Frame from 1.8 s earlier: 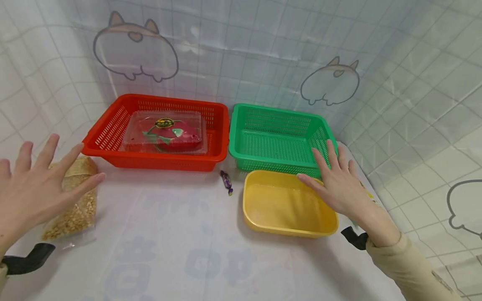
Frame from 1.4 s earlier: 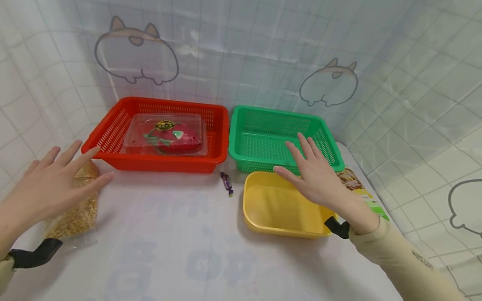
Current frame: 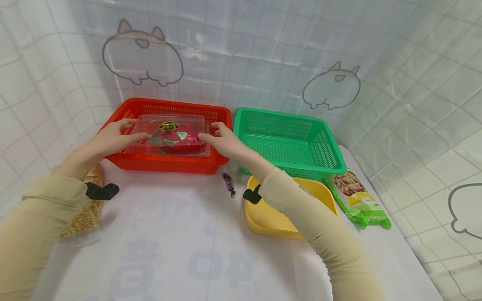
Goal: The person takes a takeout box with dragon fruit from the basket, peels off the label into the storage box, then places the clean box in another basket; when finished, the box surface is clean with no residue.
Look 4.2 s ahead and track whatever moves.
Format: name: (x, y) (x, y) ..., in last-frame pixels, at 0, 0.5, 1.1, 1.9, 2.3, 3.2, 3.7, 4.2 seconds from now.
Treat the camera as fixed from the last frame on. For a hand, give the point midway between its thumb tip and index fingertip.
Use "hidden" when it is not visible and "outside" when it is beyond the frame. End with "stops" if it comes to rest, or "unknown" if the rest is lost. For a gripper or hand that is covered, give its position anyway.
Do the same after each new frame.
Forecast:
clear plastic takeout box with dragon fruit: (169, 136) (169, 137) (168, 137) (168, 137) (168, 136) (166, 133) (166, 131) (165, 126)
black and yellow label sticker: (169, 126) (169, 126) (168, 127) (169, 127) (168, 126) (167, 123) (168, 120) (167, 114)
left hand: (133, 125) (133, 125) (135, 126) (136, 127) (135, 126) (132, 122) (132, 117) (130, 110)
right hand: (198, 130) (190, 127) (186, 128) (186, 129) (185, 128) (185, 125) (188, 122) (190, 118)

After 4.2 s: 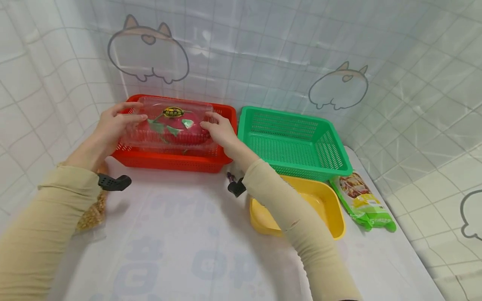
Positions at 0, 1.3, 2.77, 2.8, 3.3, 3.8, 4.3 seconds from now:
clear plastic takeout box with dragon fruit: (170, 125) (173, 124) (163, 171) (163, 171) (165, 189) (171, 200) (174, 203)
black and yellow label sticker: (172, 112) (175, 107) (160, 158) (161, 158) (165, 176) (172, 187) (175, 190)
left hand: (136, 108) (130, 103) (104, 155) (103, 156) (112, 174) (124, 185) (133, 188)
right hand: (195, 116) (202, 111) (201, 164) (201, 165) (202, 183) (203, 195) (203, 196)

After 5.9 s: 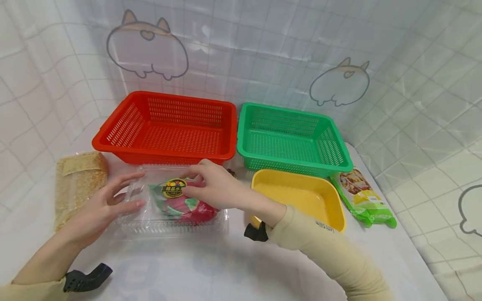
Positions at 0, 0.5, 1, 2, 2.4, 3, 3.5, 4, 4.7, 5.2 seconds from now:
black and yellow label sticker: (174, 188) (175, 189) (175, 189) (174, 188) (175, 188) (175, 188) (175, 188) (175, 187) (179, 179) (182, 187)
right hand: (174, 186) (162, 185) (164, 188) (167, 183) (167, 183) (166, 182) (165, 182) (166, 180) (171, 174) (173, 180)

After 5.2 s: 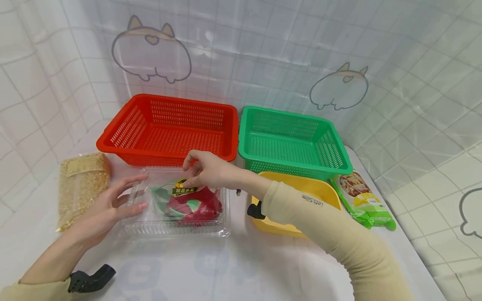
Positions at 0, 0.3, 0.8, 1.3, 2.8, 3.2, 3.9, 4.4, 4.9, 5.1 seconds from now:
black and yellow label sticker: (185, 187) (191, 190) (213, 183) (241, 184) (265, 192) stops
right hand: (176, 181) (181, 190) (202, 186) (233, 187) (256, 196) (255, 196) (253, 199) (253, 199) (257, 197) (260, 196)

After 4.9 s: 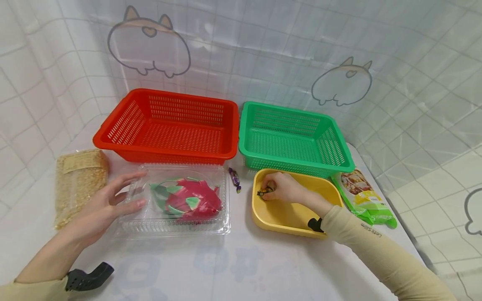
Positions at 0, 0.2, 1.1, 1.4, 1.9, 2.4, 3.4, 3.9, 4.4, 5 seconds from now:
right hand: (257, 195) (260, 194) (264, 197) (265, 197) (265, 197) (268, 196) (231, 177) (214, 186) (210, 194) (208, 196)

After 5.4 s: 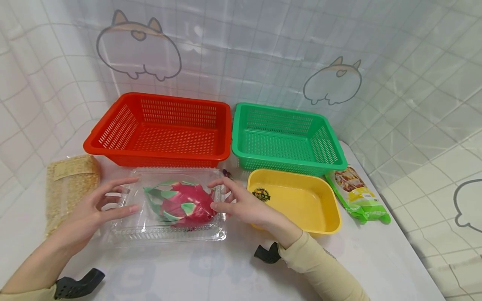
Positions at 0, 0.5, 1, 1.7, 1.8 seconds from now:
clear plastic takeout box with dragon fruit: (171, 204) (176, 200) (188, 200) (206, 185) (210, 178)
left hand: (127, 191) (122, 190) (127, 195) (150, 173) (156, 166)
right hand: (202, 198) (209, 192) (222, 186) (245, 175) (250, 171)

